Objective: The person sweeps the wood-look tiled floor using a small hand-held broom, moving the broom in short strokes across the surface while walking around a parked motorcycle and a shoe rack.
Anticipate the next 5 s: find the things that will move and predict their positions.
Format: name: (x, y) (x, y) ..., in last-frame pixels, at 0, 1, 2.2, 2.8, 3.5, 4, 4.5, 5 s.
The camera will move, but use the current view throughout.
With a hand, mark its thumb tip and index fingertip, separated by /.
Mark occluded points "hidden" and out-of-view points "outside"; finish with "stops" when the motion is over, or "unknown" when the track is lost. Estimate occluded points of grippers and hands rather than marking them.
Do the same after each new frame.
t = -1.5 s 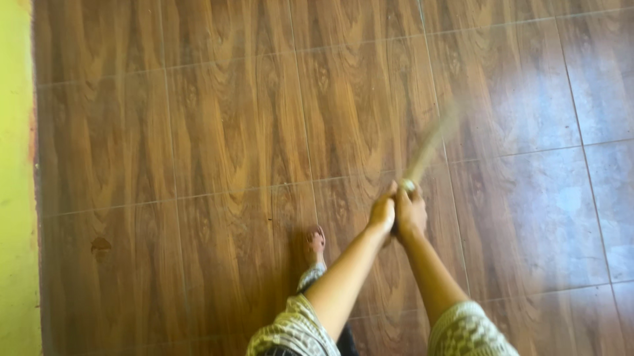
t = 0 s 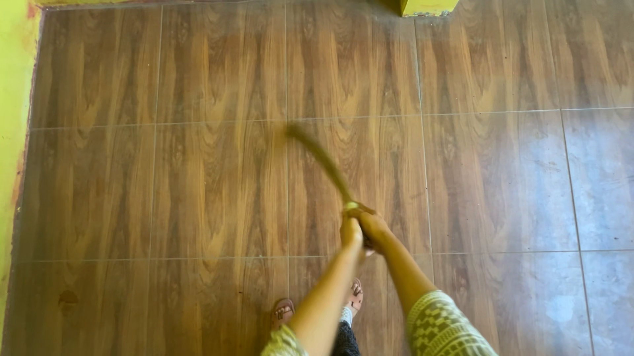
small straw hand broom: (336, 178) (337, 117) (312, 57) (327, 25) outside outside (393, 32) (388, 6)
left hand: (352, 208)/(364, 207) (344, 157)/(353, 151) (313, 83)/(325, 82) (329, 53)/(342, 54) (318, 19)/(330, 24) (342, 11)/(348, 12) (368, 45)/(375, 45) (376, 41)/(376, 39)
right hand: (349, 212)/(346, 208) (343, 160)/(352, 155) (320, 90)/(328, 84) (332, 54)/(338, 60) (313, 7)/(310, 16) (351, 2)/(349, 12) (378, 42)/(369, 52) (383, 17)/(377, 28)

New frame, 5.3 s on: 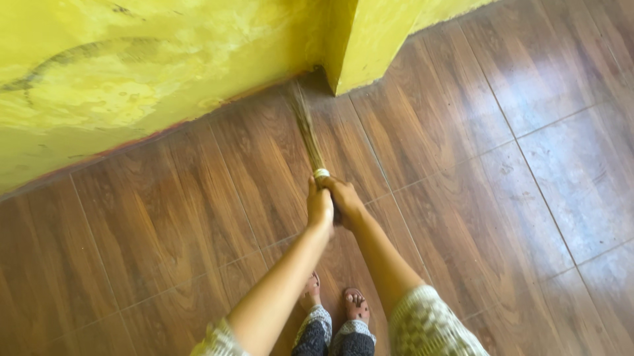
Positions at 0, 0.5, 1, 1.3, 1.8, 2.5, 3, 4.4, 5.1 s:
small straw hand broom: (313, 152) (346, 171) (403, 152) (393, 155) (407, 168) (490, 111) (486, 84) (469, 93) (528, 115)
left hand: (319, 182)/(321, 179) (367, 205)/(357, 192) (409, 184)/(419, 183) (400, 180)/(413, 182) (433, 179)/(440, 178) (468, 138)/(477, 145) (456, 102)/(463, 106) (468, 118)/(464, 119) (506, 135)/(513, 145)
right hand: (324, 179)/(318, 181) (365, 199)/(357, 199) (409, 184)/(410, 185) (413, 177)/(410, 190) (441, 188)/(433, 196) (482, 140)/(478, 145) (466, 104)/(467, 111) (488, 114)/(476, 125) (511, 138)/(503, 144)

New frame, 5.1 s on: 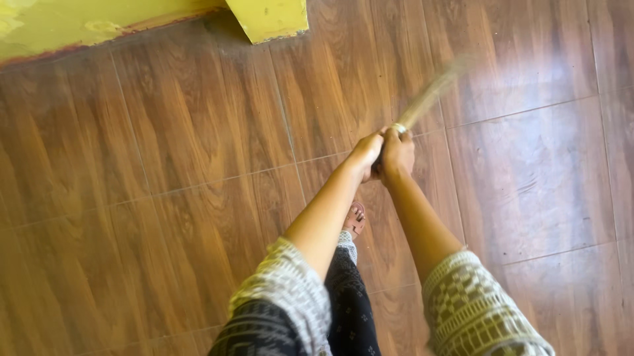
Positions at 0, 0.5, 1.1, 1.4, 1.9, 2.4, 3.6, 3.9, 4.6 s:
small straw hand broom: (415, 110) (266, 153) (277, 142) (331, 132) (378, 149) (352, 141) (394, 89) (387, 50) (387, 47)
left hand: (386, 128)/(396, 141) (293, 175)/(301, 170) (303, 170)/(312, 164) (311, 161)/(324, 159) (355, 165)/(369, 160) (359, 171)/(373, 175) (381, 122)/(392, 129) (399, 107)/(382, 93) (412, 85)/(400, 78)
right hand: (390, 132)/(389, 139) (292, 175)/(283, 174) (296, 168)/(290, 172) (313, 163)/(311, 167) (353, 165)/(351, 168) (361, 175)/(354, 178) (388, 119)/(382, 119) (404, 91)/(394, 92) (416, 70)/(403, 83)

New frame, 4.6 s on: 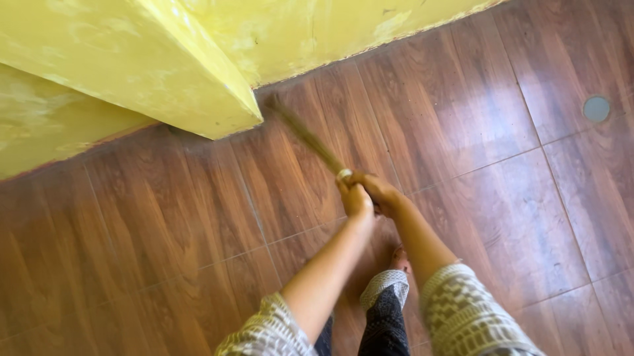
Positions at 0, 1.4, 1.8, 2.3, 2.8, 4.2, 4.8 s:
small straw hand broom: (323, 153) (469, 104) (412, 158) (409, 178) (440, 195) (398, 255) (344, 273)
left hand: (353, 181)/(344, 171) (445, 128)/(457, 144) (457, 179)/(446, 174) (435, 217)/(436, 209) (460, 243)/(457, 230) (407, 272)/(406, 262) (357, 295)/(367, 289)
right hand: (348, 179)/(342, 186) (459, 130)/(454, 131) (442, 179)/(431, 191) (439, 213)/(431, 203) (458, 243)/(450, 229) (409, 284)/(398, 289) (356, 300)/(347, 296)

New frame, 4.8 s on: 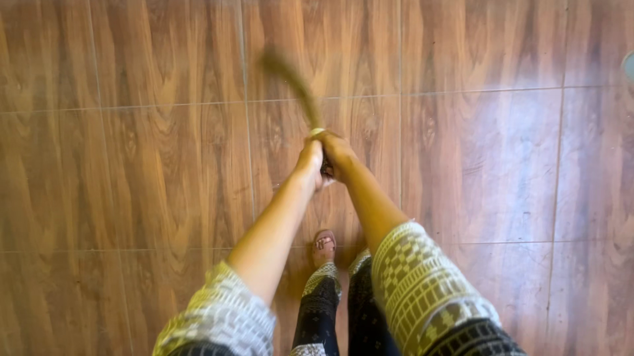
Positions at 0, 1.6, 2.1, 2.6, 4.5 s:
small straw hand broom: (310, 109) (419, 166) (392, 170) (333, 185) (335, 242)
left hand: (317, 139)/(329, 139) (399, 207)/(400, 190) (363, 200)/(377, 203) (358, 217)/(362, 205) (360, 276)/(354, 261)
right hand: (313, 137)/(307, 137) (411, 199)/(405, 197) (370, 204)/(373, 202) (357, 217)/(345, 220) (358, 281)/(353, 268)

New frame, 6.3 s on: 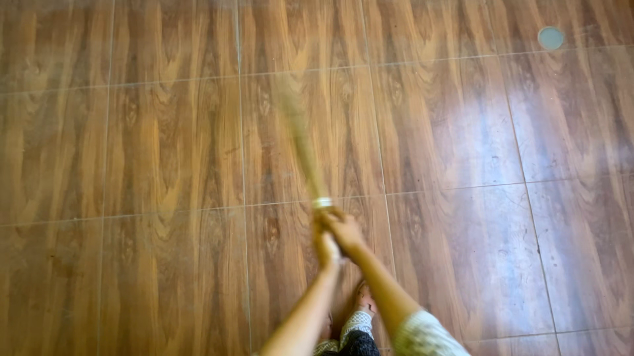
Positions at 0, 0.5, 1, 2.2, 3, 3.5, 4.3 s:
small straw hand broom: (312, 173) (359, 173) (364, 198) (381, 232) (391, 247) (304, 266) (381, 291)
left hand: (342, 225)/(337, 215) (333, 204)/(342, 198) (349, 232)/(361, 236) (379, 271)/(384, 271) (357, 278)/(371, 278) (298, 300)/(313, 299) (359, 326)/(372, 324)
right hand: (322, 215)/(322, 210) (341, 201)/(348, 200) (350, 226)/(357, 236) (377, 266)/(377, 264) (368, 275)/(372, 273) (305, 304)/(309, 298) (367, 331)/(374, 321)

